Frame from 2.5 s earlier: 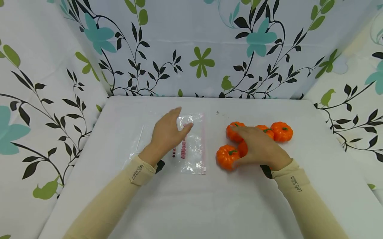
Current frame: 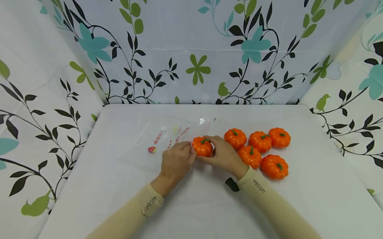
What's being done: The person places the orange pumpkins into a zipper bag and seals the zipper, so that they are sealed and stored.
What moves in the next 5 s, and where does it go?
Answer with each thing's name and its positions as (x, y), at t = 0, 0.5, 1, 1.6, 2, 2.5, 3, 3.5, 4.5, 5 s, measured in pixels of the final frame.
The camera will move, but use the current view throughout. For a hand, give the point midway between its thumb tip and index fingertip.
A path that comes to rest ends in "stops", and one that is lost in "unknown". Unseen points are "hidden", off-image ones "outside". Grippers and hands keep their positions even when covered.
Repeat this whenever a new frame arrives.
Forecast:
small orange pumpkin: (203, 147) (187, 144) (162, 149) stops
small orange pumpkin: (250, 157) (250, 157) (250, 157) (250, 157) (250, 157) (250, 157) (248, 158) (243, 159) (195, 143) (179, 143)
right hand: (197, 147) (191, 154) (198, 145) (190, 154) (222, 134) (251, 134) (249, 159) (244, 160) (198, 146) (189, 148)

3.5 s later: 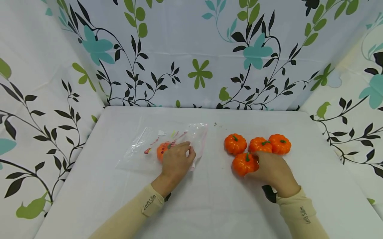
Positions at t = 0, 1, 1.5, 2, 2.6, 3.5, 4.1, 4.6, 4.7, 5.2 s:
small orange pumpkin: (245, 165) (200, 149) (186, 148) (168, 150) stops
small orange pumpkin: (235, 144) (235, 144) (235, 144) (235, 144) (235, 144) (235, 144) (235, 144) (234, 144) (233, 144) (211, 149)
right hand: (245, 165) (198, 150) (189, 152) (197, 145) (192, 154) (218, 126) (233, 128) (233, 144) (233, 145) (211, 149)

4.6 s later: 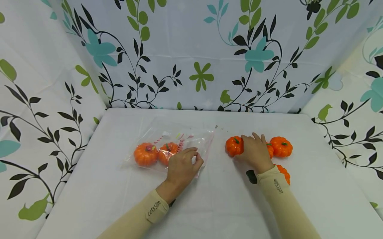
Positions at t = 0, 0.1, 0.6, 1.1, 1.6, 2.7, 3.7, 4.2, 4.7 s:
small orange pumpkin: (235, 146) (235, 146) (212, 151) (197, 146) (191, 142) (180, 134) stops
right hand: (235, 147) (234, 147) (212, 151) (196, 147) (193, 147) (188, 141) (254, 142) (273, 163) (269, 174)

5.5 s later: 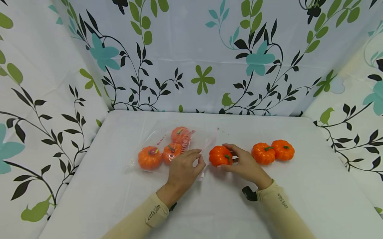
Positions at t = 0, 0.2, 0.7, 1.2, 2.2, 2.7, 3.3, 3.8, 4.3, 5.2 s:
small orange pumpkin: (220, 157) (212, 155) (200, 147) (195, 144) (184, 137) stops
small orange pumpkin: (263, 153) (263, 153) (263, 153) (263, 153) (263, 153) (263, 153) (263, 153) (261, 153) (258, 153) (208, 152)
right hand: (217, 156) (207, 153) (198, 150) unknown

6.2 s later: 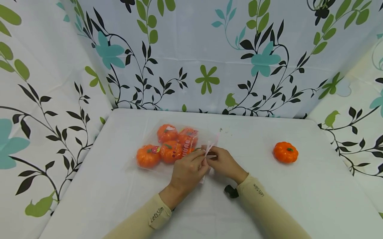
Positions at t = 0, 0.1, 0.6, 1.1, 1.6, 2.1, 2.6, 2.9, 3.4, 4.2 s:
small orange pumpkin: (285, 153) (285, 153) (285, 153) (285, 153) (285, 153) (287, 153) (277, 152) (251, 152) (220, 153) (211, 145)
right hand: (199, 154) (202, 154) (203, 157) (216, 157) (281, 137) (286, 152) (275, 151) (249, 152) (218, 152) (211, 145)

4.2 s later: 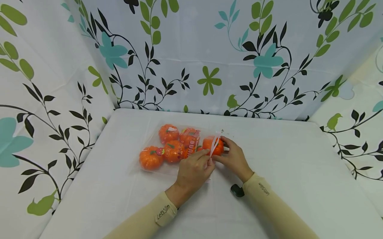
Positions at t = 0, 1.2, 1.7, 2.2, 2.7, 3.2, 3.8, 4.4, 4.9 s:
small orange pumpkin: (212, 146) (205, 146) (198, 142) stops
left hand: (207, 159) (208, 163) (207, 159) (208, 158) (209, 158) (208, 161) (206, 156) (208, 182) (204, 187)
right hand: (213, 146) (211, 144) (214, 140) (212, 151) (206, 151) (218, 147) (217, 146) (213, 173) (207, 187)

